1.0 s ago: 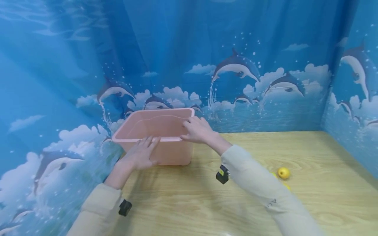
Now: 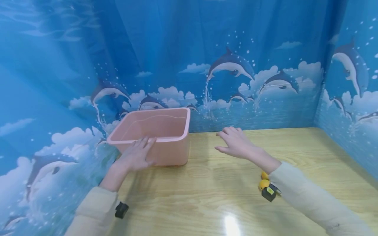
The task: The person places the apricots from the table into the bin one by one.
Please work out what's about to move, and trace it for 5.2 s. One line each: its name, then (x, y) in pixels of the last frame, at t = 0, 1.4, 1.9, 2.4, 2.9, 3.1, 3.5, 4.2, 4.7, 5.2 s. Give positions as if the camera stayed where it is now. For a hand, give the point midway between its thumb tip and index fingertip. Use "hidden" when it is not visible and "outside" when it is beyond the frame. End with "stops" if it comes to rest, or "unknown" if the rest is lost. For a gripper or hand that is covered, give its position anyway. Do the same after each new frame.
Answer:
yellow apricot: (279, 170) (279, 170) (279, 170) (279, 169) (276, 165) (274, 163) (268, 159) (250, 153) (239, 150) (230, 142)
right hand: (216, 142) (269, 155) (276, 162) (277, 169) (275, 166) (273, 164) (267, 159) (249, 153) (238, 150) (229, 144)

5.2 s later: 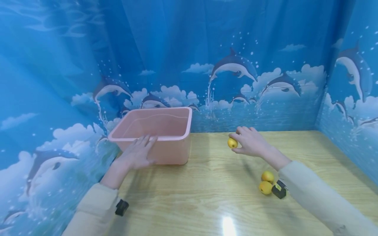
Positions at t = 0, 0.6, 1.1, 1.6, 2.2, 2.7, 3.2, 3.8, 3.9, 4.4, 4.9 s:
yellow apricot: (233, 143) (217, 134) (205, 126) (192, 123) (178, 126) hidden hidden hidden hidden hidden hidden
right hand: (230, 144) (215, 136) (202, 127) (190, 125) (176, 127) (176, 125) (197, 130) (236, 147) (242, 149) (262, 158) (269, 169)

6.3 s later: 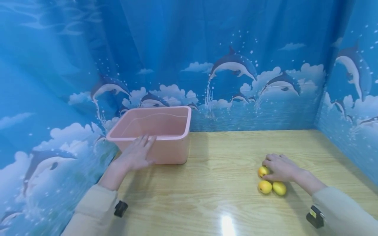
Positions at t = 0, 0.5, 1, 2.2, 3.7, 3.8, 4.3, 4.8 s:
yellow apricot: (263, 172) (263, 170) (260, 165) (235, 144) (192, 129) (189, 128) (177, 128) (179, 130)
right hand: (263, 173) (262, 171) (259, 167) (234, 147) (190, 129) (187, 129) (175, 129) (173, 127)

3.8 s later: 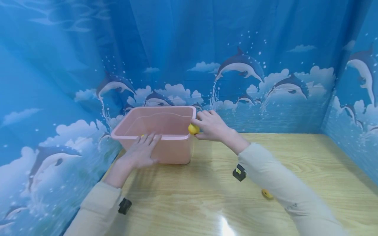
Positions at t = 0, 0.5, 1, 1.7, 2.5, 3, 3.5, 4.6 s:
yellow apricot: (194, 128) (182, 128) (184, 130) (188, 133) stops
right hand: (192, 130) (180, 129) (178, 127) (201, 130) (233, 139) (249, 148) (260, 162) (268, 192)

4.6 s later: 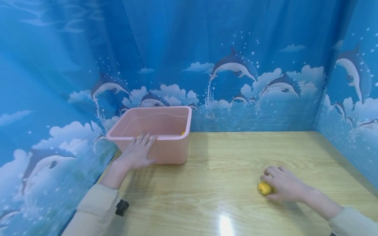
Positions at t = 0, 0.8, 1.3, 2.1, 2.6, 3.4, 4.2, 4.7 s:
yellow apricot: (265, 188) (261, 186) (257, 181) (234, 161) (224, 151) (209, 139) (184, 126) (177, 126)
right hand: (263, 189) (259, 187) (253, 183) (233, 164) (223, 154) (206, 141) (182, 127) (174, 127)

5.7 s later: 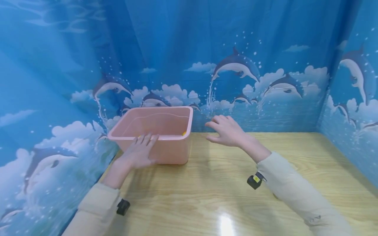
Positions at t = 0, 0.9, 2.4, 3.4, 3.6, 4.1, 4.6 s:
pale yellow apricot: (280, 190) (280, 190) (281, 190) (274, 181) (273, 178) (256, 167) (237, 155)
right hand: (205, 133) (246, 154) (278, 192) (272, 183) (269, 180) (254, 169) (236, 159)

